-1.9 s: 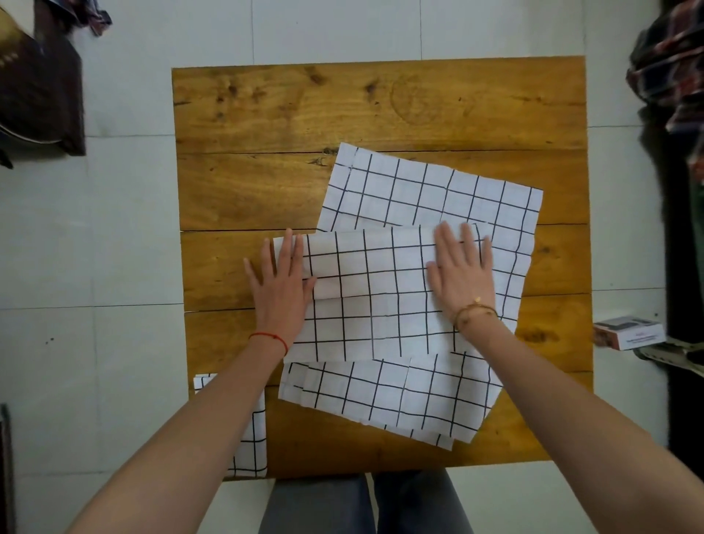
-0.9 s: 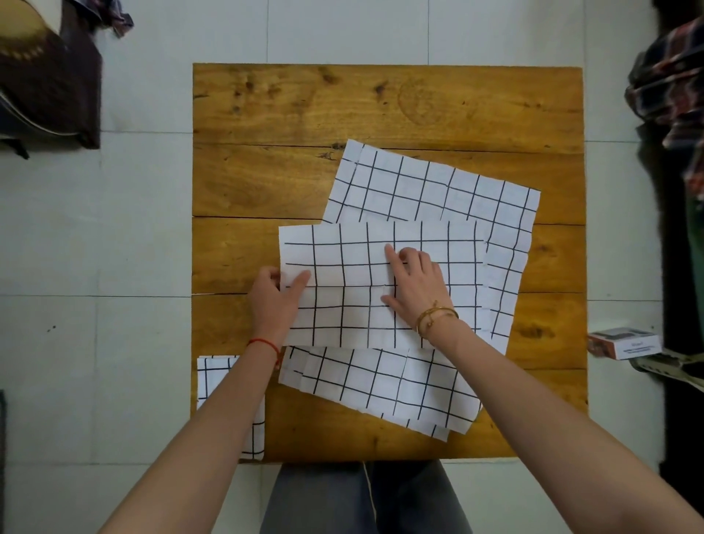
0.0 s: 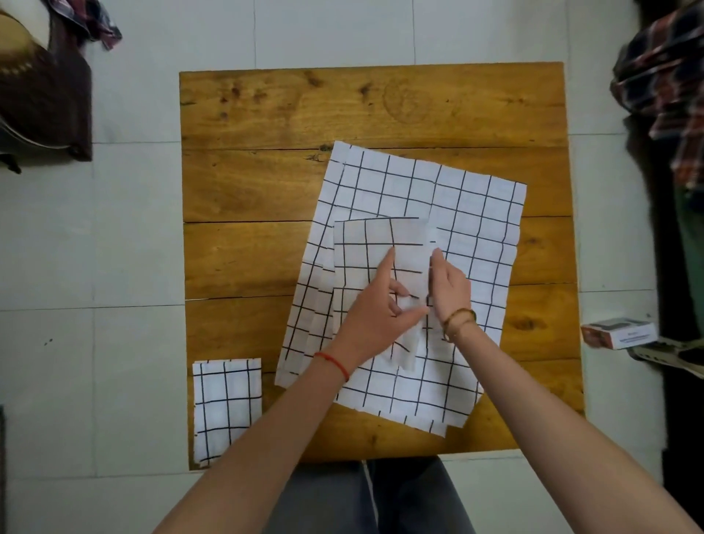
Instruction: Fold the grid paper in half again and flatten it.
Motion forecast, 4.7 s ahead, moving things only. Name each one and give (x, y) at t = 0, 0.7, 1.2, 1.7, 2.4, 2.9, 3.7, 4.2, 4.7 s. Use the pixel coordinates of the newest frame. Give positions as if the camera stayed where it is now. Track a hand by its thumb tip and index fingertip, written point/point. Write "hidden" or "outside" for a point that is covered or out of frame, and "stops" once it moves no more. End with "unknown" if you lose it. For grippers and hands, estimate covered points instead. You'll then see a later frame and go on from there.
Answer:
white grid paper sheet: (380, 286) (385, 287) (383, 285) (383, 286) (385, 287) (386, 283) (414, 318) (385, 303) (397, 303)
left hand: (425, 305)/(393, 247) (344, 275)/(336, 230) (352, 273)/(339, 222) (339, 296)/(339, 262) (336, 325)/(331, 308) (345, 290)/(336, 288) (350, 285)/(345, 292) (354, 307)/(349, 269) (349, 318)/(350, 276)
right hand: (435, 250)/(430, 282) (370, 269)/(366, 234) (426, 255)/(434, 227) (380, 267)/(376, 235) (440, 258)/(445, 248) (433, 278)/(440, 284) (481, 266)/(489, 289) (406, 284)/(407, 259) (441, 306)/(443, 278)

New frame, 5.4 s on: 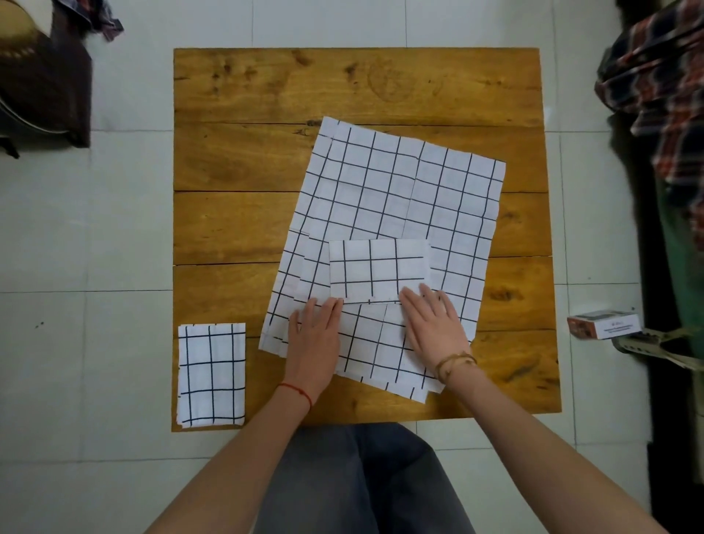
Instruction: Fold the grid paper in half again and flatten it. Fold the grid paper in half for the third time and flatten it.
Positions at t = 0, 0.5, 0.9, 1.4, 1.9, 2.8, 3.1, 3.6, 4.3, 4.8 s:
white grid paper sheet: (378, 271) (375, 271) (373, 278) (328, 314) (289, 359) (284, 365) (281, 370) stops
white grid paper sheet: (396, 231) (396, 231) (396, 231) (396, 231) (396, 231) (396, 231) (396, 319) (521, 298) (665, 360) (446, 237)
left hand: (331, 337)/(337, 298) (341, 309)/(342, 284) (339, 306)/(336, 289) (310, 332)/(302, 329) (255, 394)/(243, 371) (271, 384)/(268, 360) (342, 382)/(347, 355) (439, 337)/(440, 329) (424, 300)/(413, 297) (136, 16)/(168, 76)
right hand: (408, 322)/(407, 302) (401, 239)/(400, 235) (387, 253)/(384, 252) (349, 322)/(356, 323) (312, 362)/(319, 367) (395, 376)/(404, 362) (447, 390)/(441, 374) (542, 340)/(541, 336) outside outside

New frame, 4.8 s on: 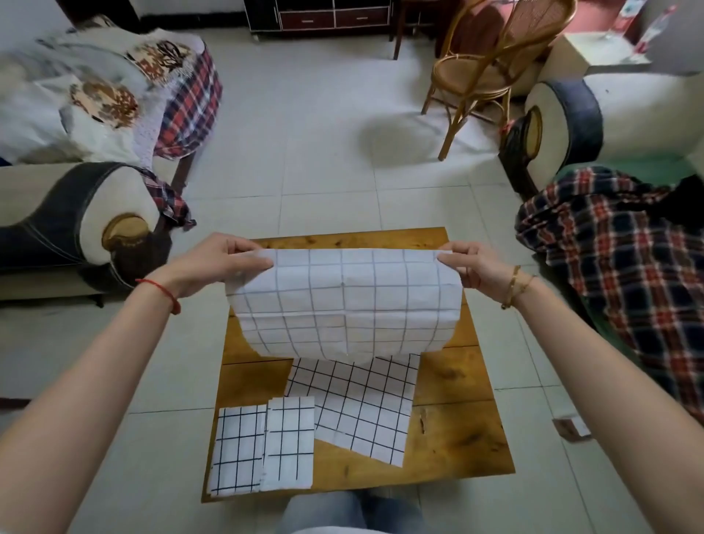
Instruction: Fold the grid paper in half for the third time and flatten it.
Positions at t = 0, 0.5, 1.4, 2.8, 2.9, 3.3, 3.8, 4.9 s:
white grid paper sheet: (345, 303) (349, 325) (348, 341) (350, 355) (349, 353) (353, 354) (351, 355) (346, 355)
left hand: (273, 260)/(273, 268) (286, 245)/(290, 243) (296, 351)/(304, 344) (284, 314)/(277, 308) (293, 320)/(290, 306) (302, 334)/(292, 310) (299, 335)/(289, 313) (289, 338)/(278, 343)
right hand: (435, 257)/(432, 259) (410, 236)/(413, 236) (406, 335)/(401, 338) (381, 296)/(385, 289) (352, 306)/(352, 297) (313, 323)/(312, 307) (381, 312)/(385, 296) (341, 345)/(340, 318)

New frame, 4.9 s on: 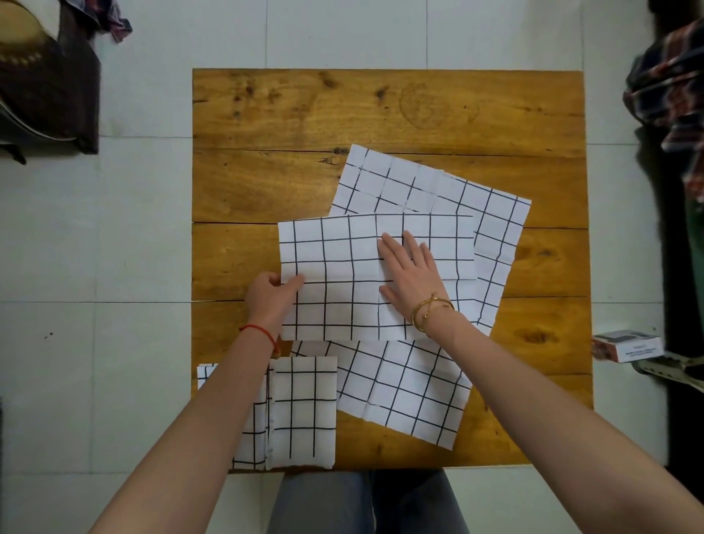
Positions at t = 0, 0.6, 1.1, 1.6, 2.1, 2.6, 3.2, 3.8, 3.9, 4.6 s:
white grid paper sheet: (377, 279) (385, 277) (395, 281) (398, 277) (399, 277) (401, 276) (398, 278) (401, 278) stops
left hand: (300, 273)/(282, 274) (378, 274)/(361, 225) (389, 286)/(381, 244) (374, 306)/(363, 251) (354, 258)/(359, 214) (356, 256)/(361, 214) (335, 342)/(352, 309) (351, 286)/(344, 273) (354, 281)/(343, 271) (355, 278)/(350, 270)
right hand: (382, 286)/(384, 241) (371, 279)/(370, 237) (441, 253)/(440, 263) (450, 243)/(450, 250) (373, 251)/(369, 214) (437, 246)/(442, 213) (392, 267)/(387, 234) (457, 274)/(463, 275) (445, 279)/(454, 277) (433, 276)/(448, 284)

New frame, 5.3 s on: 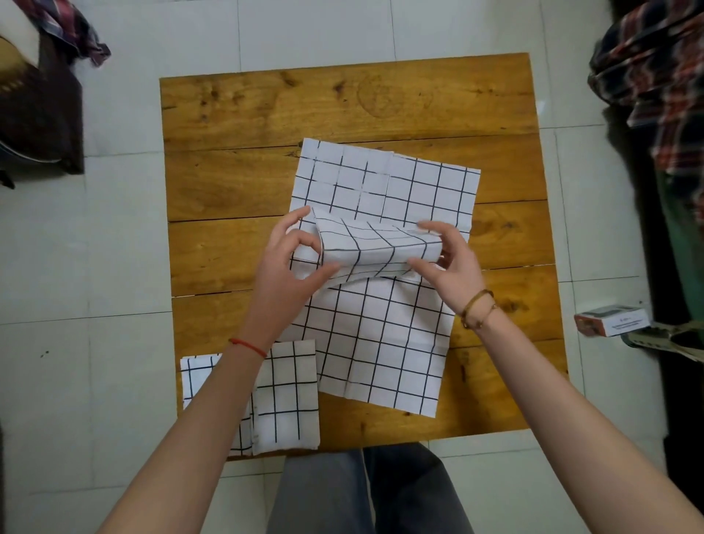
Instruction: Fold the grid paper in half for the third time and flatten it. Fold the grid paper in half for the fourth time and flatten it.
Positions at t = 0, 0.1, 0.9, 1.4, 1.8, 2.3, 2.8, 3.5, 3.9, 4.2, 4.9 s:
white grid paper sheet: (374, 249) (373, 244) (371, 277) (376, 277) (377, 279) (375, 280) (375, 287) (300, 294) (199, 293) (191, 304) (199, 313)
left hand: (339, 264)/(322, 254) (339, 260)/(322, 258) (334, 292)/(332, 255) (333, 298)/(324, 261) (338, 349)/(339, 312) (341, 313)/(329, 298) (335, 301)/(329, 300) (279, 305)/(269, 291) (169, 303)/(164, 282) (160, 315)/(156, 297) (244, 319)/(254, 293)
right hand: (407, 257)/(416, 229) (410, 253)/(411, 245) (355, 281)/(347, 251) (421, 274)/(419, 249) (385, 336)/(377, 308) (408, 263)/(406, 258) (389, 259)/(387, 256) (337, 286)/(338, 287) (240, 284)/(243, 288) (226, 297)/(231, 300) (343, 306)/(346, 308)

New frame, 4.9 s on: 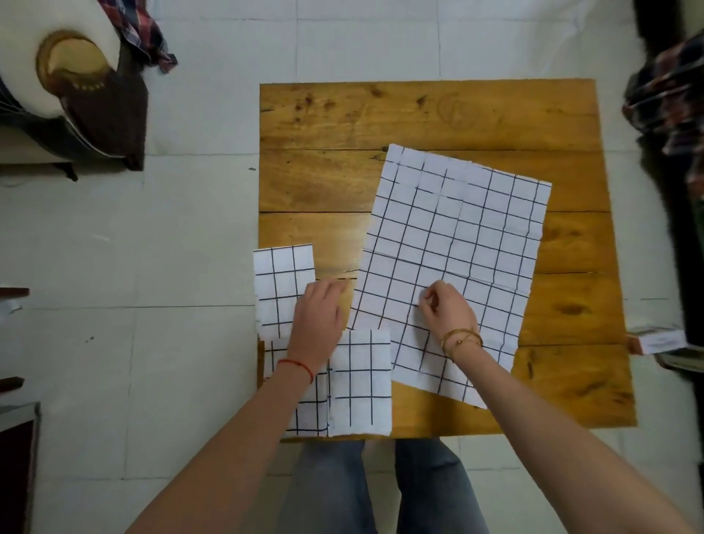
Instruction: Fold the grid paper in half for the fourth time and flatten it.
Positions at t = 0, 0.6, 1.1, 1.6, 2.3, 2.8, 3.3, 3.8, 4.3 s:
white grid paper sheet: (449, 270) (444, 275) (459, 266) (529, 259) (595, 309) (677, 343) (563, 299) (492, 269) (485, 264)
left hand: (336, 303)/(345, 280) (440, 363)/(450, 341) (482, 387)/(470, 338) (496, 345)/(507, 310) (654, 315)/(628, 318) outside (569, 172)/(550, 162) (446, 133)/(453, 131) (424, 237)/(442, 235)
right hand: (423, 298)/(426, 299) (479, 389)/(489, 369) (519, 346)/(522, 349) (615, 319)/(617, 324) outside outside outside (651, 146)/(689, 165) (608, 233)/(593, 232)

